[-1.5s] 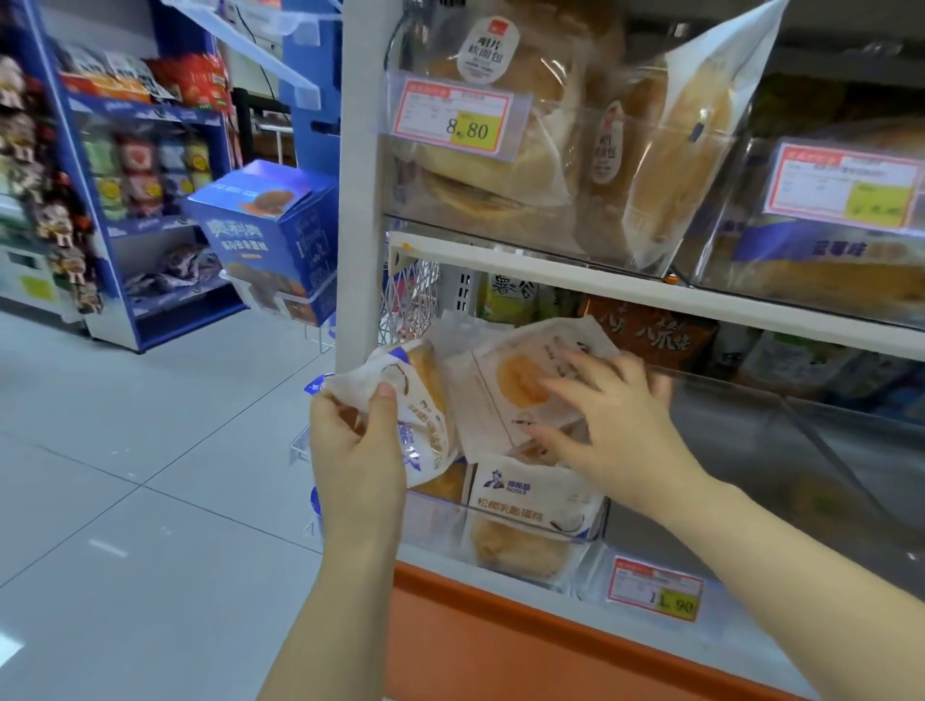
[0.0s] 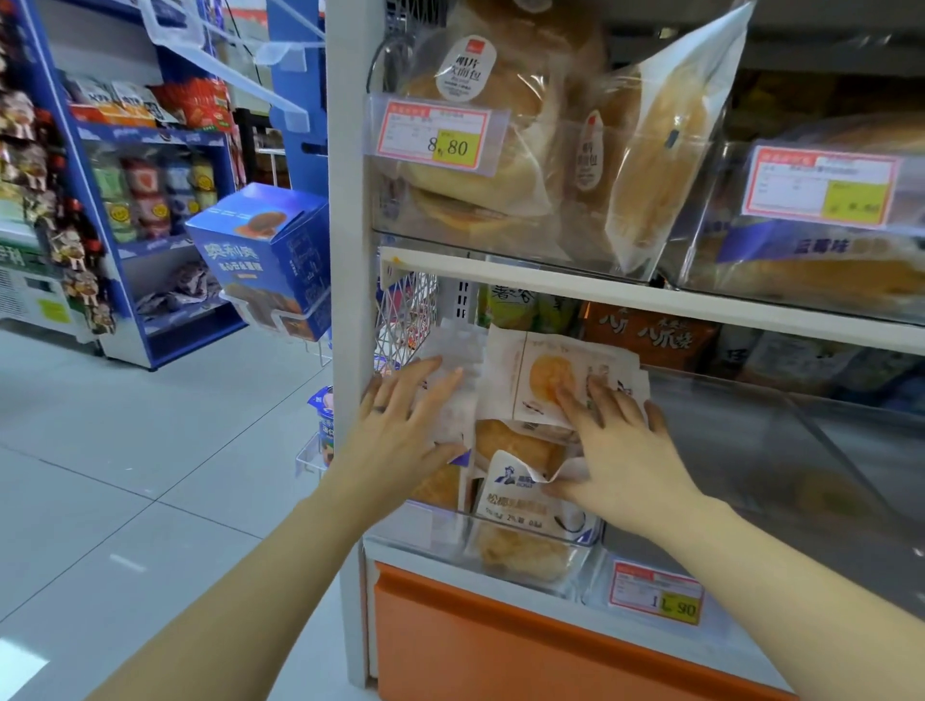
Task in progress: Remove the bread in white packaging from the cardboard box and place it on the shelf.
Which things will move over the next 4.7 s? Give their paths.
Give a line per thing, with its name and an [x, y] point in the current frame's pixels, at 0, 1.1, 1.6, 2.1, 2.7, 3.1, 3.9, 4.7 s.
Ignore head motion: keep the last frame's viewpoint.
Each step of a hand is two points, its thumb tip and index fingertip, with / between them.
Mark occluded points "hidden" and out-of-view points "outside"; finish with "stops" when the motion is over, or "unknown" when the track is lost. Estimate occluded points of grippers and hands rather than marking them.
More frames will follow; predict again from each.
white cake packet: [561, 383] [568, 379] [744, 471] [508, 400] [417, 426] [423, 446] [411, 453] [425, 471]
white cake packet: [431, 419] [426, 452] [426, 452] hidden hidden hidden hidden [424, 417]
left hand: [457, 451]/[454, 379] [545, 365]/[529, 362] [697, 643]/[651, 591] [476, 419]/[433, 350] [398, 441]/[358, 375] [409, 460]/[429, 399] [405, 490]/[420, 395] [410, 471]/[430, 420]
right hand: [533, 473]/[560, 368] [593, 445]/[591, 395] [739, 467]/[711, 435] [540, 425]/[537, 364] [454, 428]/[445, 392] [479, 373]/[454, 357] [451, 422]/[466, 427] [463, 420]/[453, 400]

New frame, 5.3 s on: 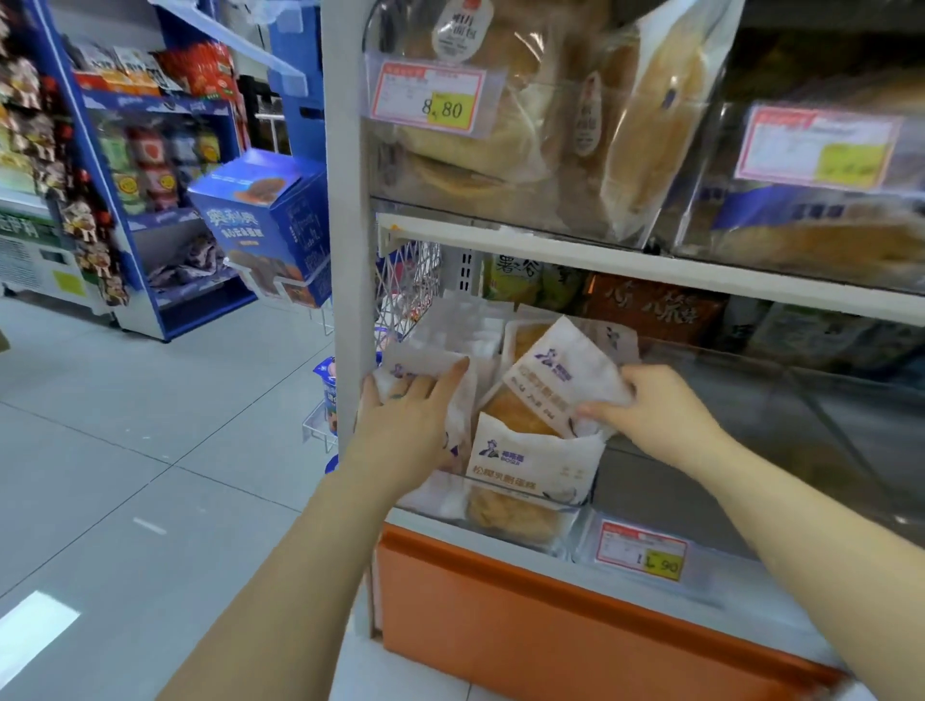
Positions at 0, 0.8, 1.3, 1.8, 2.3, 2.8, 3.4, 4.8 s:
white cake packet: [556, 387] [768, 403] [609, 385] [548, 432] [544, 448] [556, 446] [543, 443] [548, 463]
white cake packet: [571, 340] [571, 340] [571, 340] [571, 340] [571, 340] [580, 342] [482, 310] [487, 319]
left hand: [463, 449]/[458, 350] [503, 465]/[515, 422] [482, 346]/[492, 317] [503, 469]/[489, 373] [520, 462]/[510, 365] [545, 438]/[533, 400] [517, 444]/[540, 417] [495, 466]/[509, 432]
right hand: [575, 403]/[586, 401] [795, 375]/[826, 397] [641, 356]/[656, 373] [559, 452]/[577, 343] [546, 475]/[536, 415] [612, 353]/[608, 352] [520, 307]/[504, 305] [543, 393]/[545, 399]

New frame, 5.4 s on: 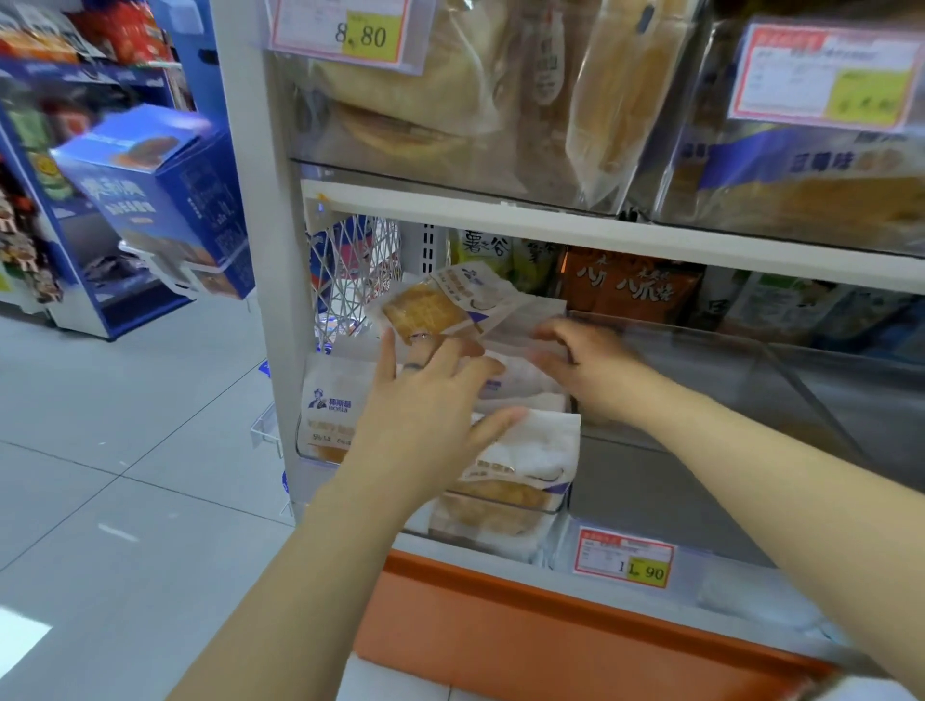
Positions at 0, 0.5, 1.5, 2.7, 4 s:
white cake packet: [344, 415] [344, 415] [344, 415] [344, 415] [368, 416]
white cake packet: [445, 306] [445, 306] [445, 306] [445, 306] [485, 313]
left hand: [523, 405]/[493, 376] [526, 481]/[516, 371] [483, 446]/[491, 391] [463, 435]/[432, 362] [417, 420]/[390, 371]
right hand: [522, 347]/[521, 332] [517, 375]/[538, 375] [527, 483]/[527, 435] [481, 471]/[471, 421] [537, 310]/[520, 304]

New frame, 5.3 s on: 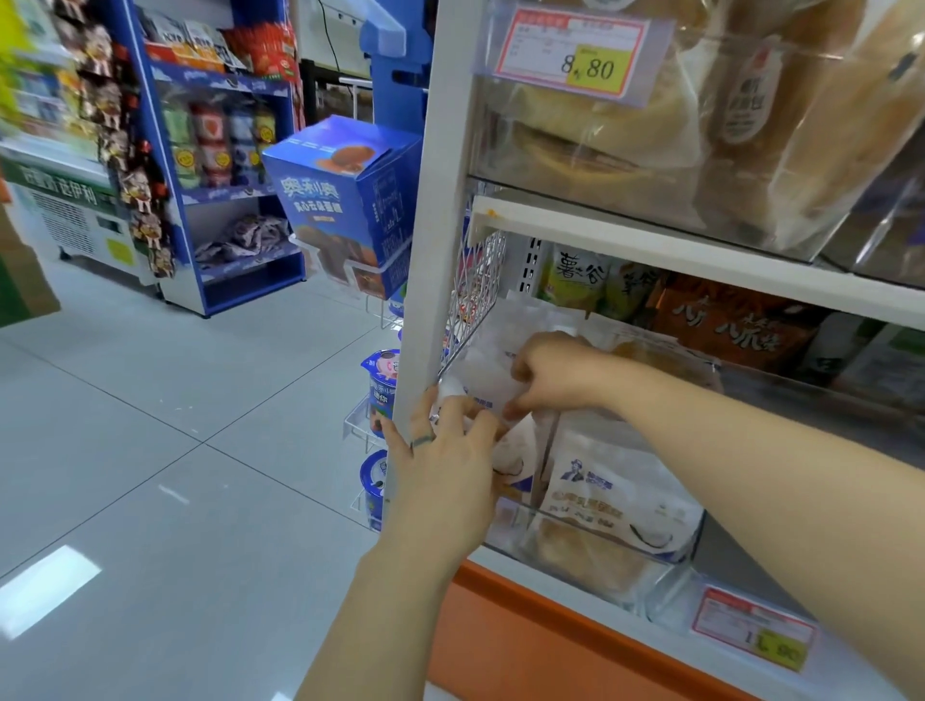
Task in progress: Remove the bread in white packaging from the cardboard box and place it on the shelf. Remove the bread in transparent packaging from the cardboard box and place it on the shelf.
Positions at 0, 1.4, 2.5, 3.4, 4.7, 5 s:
white cake packet: [484, 448] [469, 418] stops
white cake packet: [658, 361] [662, 362] [825, 441] [672, 396] [921, 503] [921, 503]
left hand: [485, 458]/[494, 408] [620, 410]/[607, 381] [685, 442]/[650, 370] [614, 460]/[612, 374] outside outside
right hand: [497, 412]/[529, 398] [641, 399]/[626, 347] [828, 468]/[817, 412] [641, 464]/[634, 385] outside outside

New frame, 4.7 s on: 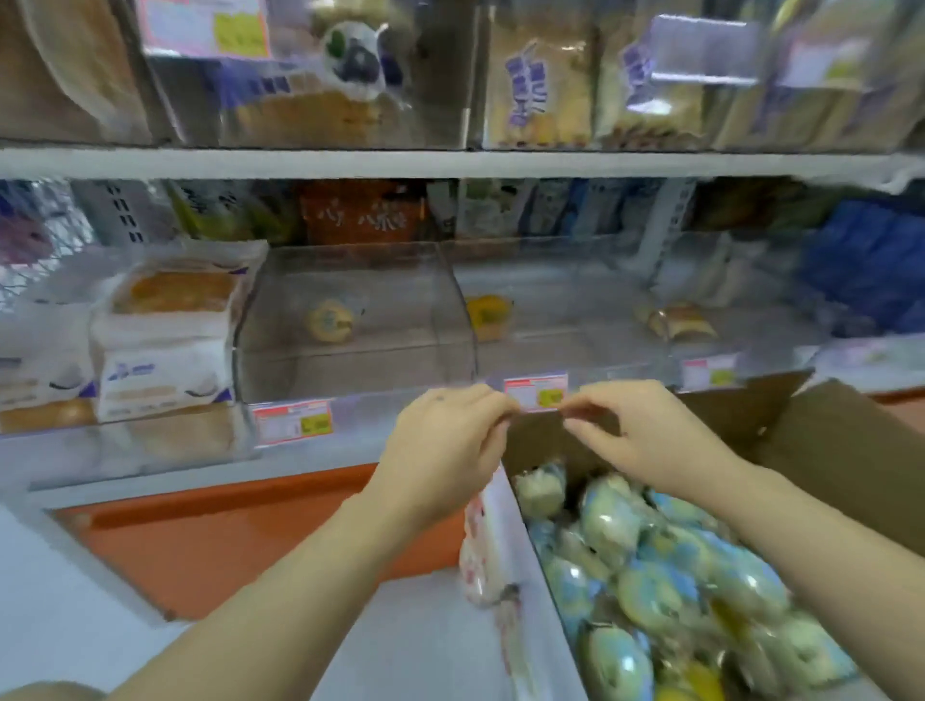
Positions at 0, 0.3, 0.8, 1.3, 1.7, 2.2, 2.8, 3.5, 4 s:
round bun in clear and blue wrapper: hidden hidden hidden hidden hidden hidden [700, 547] [771, 432] [576, 265]
round bun in clear and blue wrapper: hidden hidden hidden hidden hidden hidden hidden [700, 474] [509, 316]
round bun in clear and blue wrapper: hidden hidden [680, 603] [680, 603] [664, 587] [657, 586] [655, 585] [692, 500] [444, 290]
left hand: [504, 421]/[515, 421] [663, 462]/[663, 436] [714, 625]/[716, 535] [697, 594]/[699, 539] [682, 572]/[677, 532] [674, 566]/[638, 533] [658, 566]/[636, 545] [687, 444]/[688, 451] [474, 291]/[478, 297]
right hand: [565, 425]/[554, 414] [723, 494]/[714, 482] [762, 522]/[753, 497] [764, 524]/[755, 499] [745, 514]/[735, 485] [689, 562]/[692, 545] [692, 570]/[712, 575] [779, 466]/[834, 488] [584, 317]/[604, 282]

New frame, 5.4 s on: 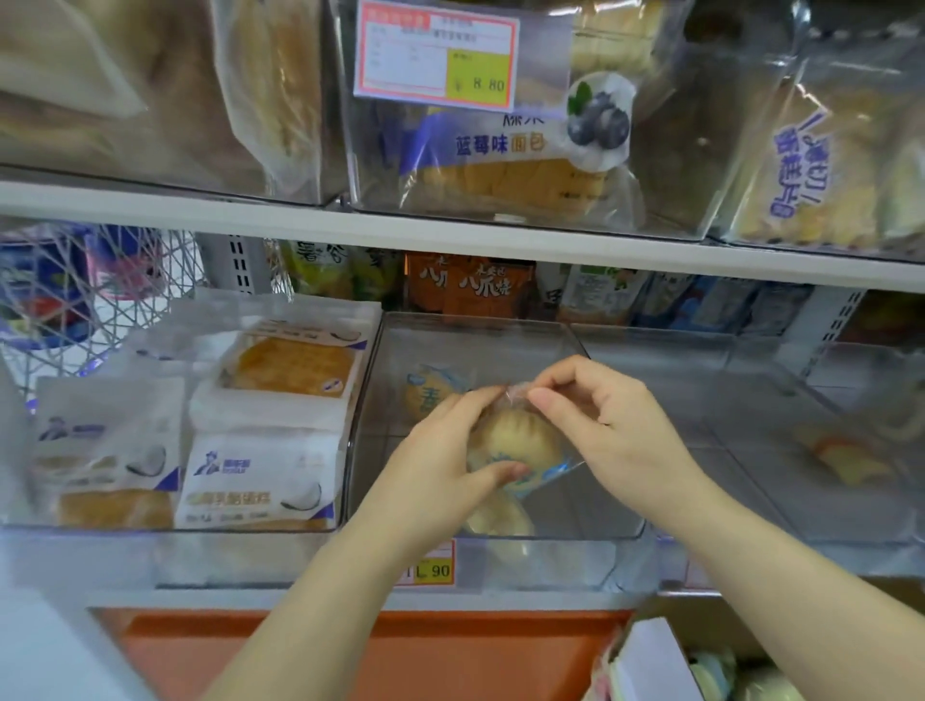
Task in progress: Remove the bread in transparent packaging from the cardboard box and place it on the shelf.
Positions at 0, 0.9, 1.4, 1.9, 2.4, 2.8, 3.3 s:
round bun in clear and blue wrapper: [516, 441] [459, 363] [431, 400] [413, 399] [414, 403] hidden hidden
round bun in clear and blue wrapper: hidden [448, 437] [448, 437] [448, 437] [471, 436] [380, 397] [382, 395]
left hand: [528, 463]/[518, 382] [394, 361]/[393, 328] [372, 384]/[379, 354] [374, 390]/[378, 364] [378, 405]/[383, 379] [486, 438]/[478, 350] [502, 439]/[488, 367]
right hand: [527, 389]/[524, 392] [474, 384]/[479, 336] [465, 427]/[457, 398] [433, 417]/[439, 381] [500, 470]/[488, 422] [532, 405]/[497, 398] [525, 405]/[530, 335]

